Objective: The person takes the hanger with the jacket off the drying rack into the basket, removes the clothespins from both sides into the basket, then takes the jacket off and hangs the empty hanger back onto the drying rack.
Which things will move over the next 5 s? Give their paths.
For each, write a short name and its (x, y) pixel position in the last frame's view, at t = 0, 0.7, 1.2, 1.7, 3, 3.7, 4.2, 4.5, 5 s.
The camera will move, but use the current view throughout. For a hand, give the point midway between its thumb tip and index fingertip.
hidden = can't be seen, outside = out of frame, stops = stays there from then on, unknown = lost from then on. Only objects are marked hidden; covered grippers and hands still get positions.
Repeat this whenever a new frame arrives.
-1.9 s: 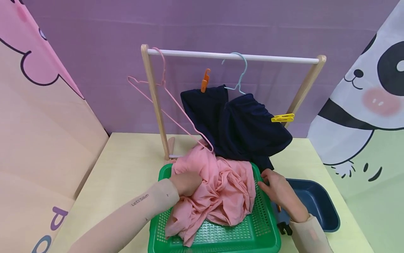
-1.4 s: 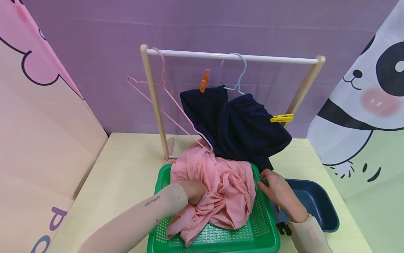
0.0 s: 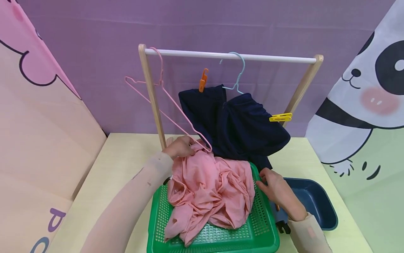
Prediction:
pink garment: (208, 191) (209, 194) hidden hidden (210, 196) (215, 197) (218, 198) (216, 206) (212, 203)
left hand: (191, 149) (194, 179) unknown

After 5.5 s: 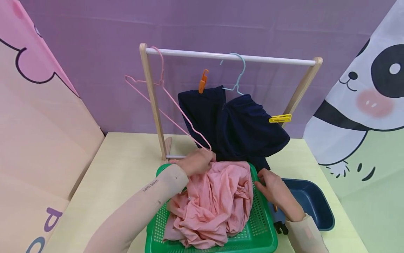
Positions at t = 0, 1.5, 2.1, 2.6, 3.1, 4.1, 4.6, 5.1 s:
pink garment: (211, 203) hidden (210, 209) (210, 209) (210, 208) (216, 213) (212, 209) (209, 208)

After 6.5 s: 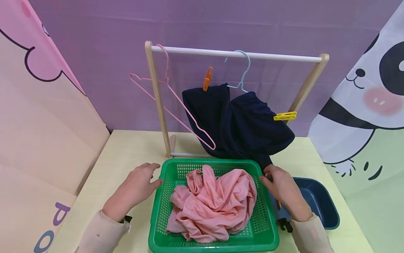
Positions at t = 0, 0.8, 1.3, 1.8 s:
left hand: (157, 173) (170, 144) (189, 95) (190, 97)
right hand: (255, 174) (273, 152) (285, 136) (283, 134)

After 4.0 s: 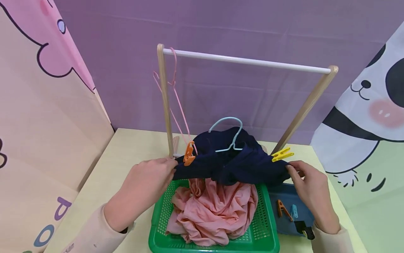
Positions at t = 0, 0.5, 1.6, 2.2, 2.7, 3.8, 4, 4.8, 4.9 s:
navy jacket: (232, 162) (220, 169) (221, 173) stops
light blue hanger: (233, 142) (210, 159) (217, 161) stops
yellow clothespin: (282, 155) (259, 173) (261, 178) (261, 178) (261, 178) (288, 181) (289, 187) (285, 205) (285, 205)
orange hooked clothespin: (189, 154) (169, 168) (179, 175) stops
left hand: (170, 170) (155, 181) (159, 186) stops
right hand: (280, 165) (259, 183) (261, 189) (260, 177) (260, 175) (285, 180) (285, 186) (284, 190) (283, 190)

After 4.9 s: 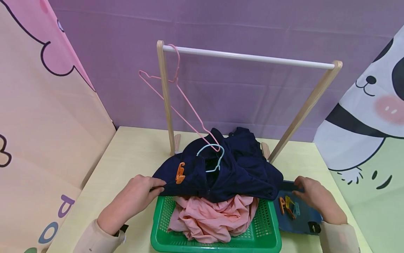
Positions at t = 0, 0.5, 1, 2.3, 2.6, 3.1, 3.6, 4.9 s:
navy jacket: (223, 172) (223, 172) (223, 172) (229, 166) (229, 166) (229, 166) (229, 166) (223, 172)
orange hooked clothespin: (181, 174) (181, 174) (181, 174) (178, 173) (178, 173) (176, 173) (184, 184) (296, 182)
right hand: (286, 188) (277, 180) (243, 176) (173, 173) (173, 173) (171, 174) (181, 183) (286, 183)

